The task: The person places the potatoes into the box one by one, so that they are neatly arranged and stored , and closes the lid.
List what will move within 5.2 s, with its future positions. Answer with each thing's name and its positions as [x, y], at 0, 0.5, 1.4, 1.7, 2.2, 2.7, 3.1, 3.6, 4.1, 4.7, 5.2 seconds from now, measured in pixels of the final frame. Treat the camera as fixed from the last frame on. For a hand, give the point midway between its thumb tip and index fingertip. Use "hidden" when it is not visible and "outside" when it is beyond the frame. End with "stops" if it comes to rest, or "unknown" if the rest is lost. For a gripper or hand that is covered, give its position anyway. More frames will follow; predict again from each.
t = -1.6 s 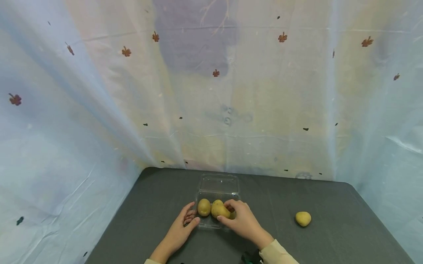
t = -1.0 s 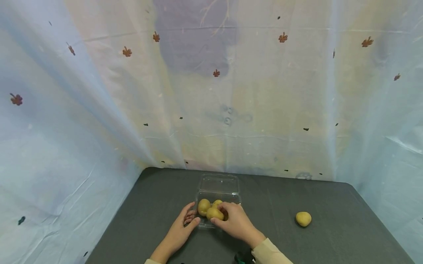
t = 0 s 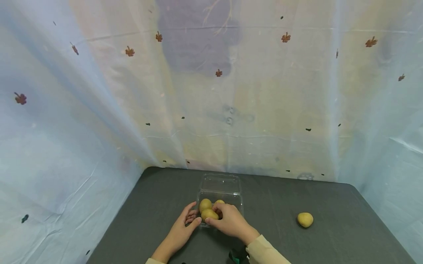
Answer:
right hand: [205, 218] [204, 219] [208, 215] [219, 208] [238, 208] [252, 210] [266, 212] [283, 213] [295, 218] [301, 219] [303, 220]

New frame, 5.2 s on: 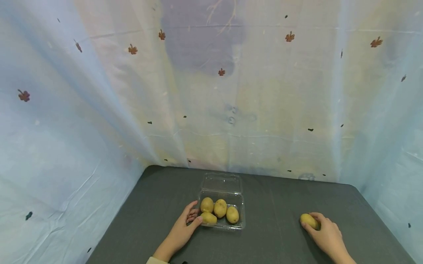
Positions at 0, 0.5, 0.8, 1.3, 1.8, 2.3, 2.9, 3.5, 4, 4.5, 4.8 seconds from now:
yellow potato: [308, 221] [308, 222] [305, 219] [294, 217] [288, 214] [278, 214] [258, 213] [246, 213] [237, 214] [231, 215] [227, 216]
right hand: [305, 220] [305, 222] [301, 219] [290, 216] [283, 214] [272, 213] [252, 213] [240, 214] [231, 215] [224, 216] [221, 217]

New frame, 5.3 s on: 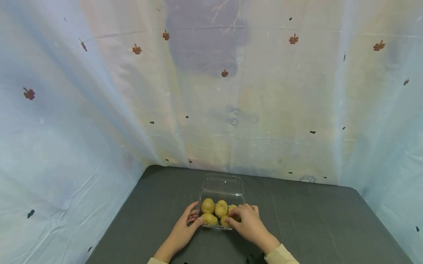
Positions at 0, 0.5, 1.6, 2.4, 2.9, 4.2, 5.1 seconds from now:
right hand: [223, 221] [226, 221] [241, 203] [240, 195] stops

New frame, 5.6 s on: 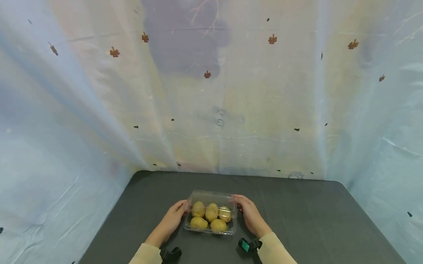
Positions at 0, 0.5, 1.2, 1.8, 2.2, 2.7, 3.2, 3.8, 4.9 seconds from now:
left hand: [186, 203] [184, 208] [185, 214] [185, 216] stops
right hand: [230, 197] [230, 198] [230, 199] [230, 199] [231, 201] [231, 219] [231, 221] [231, 222] [232, 229]

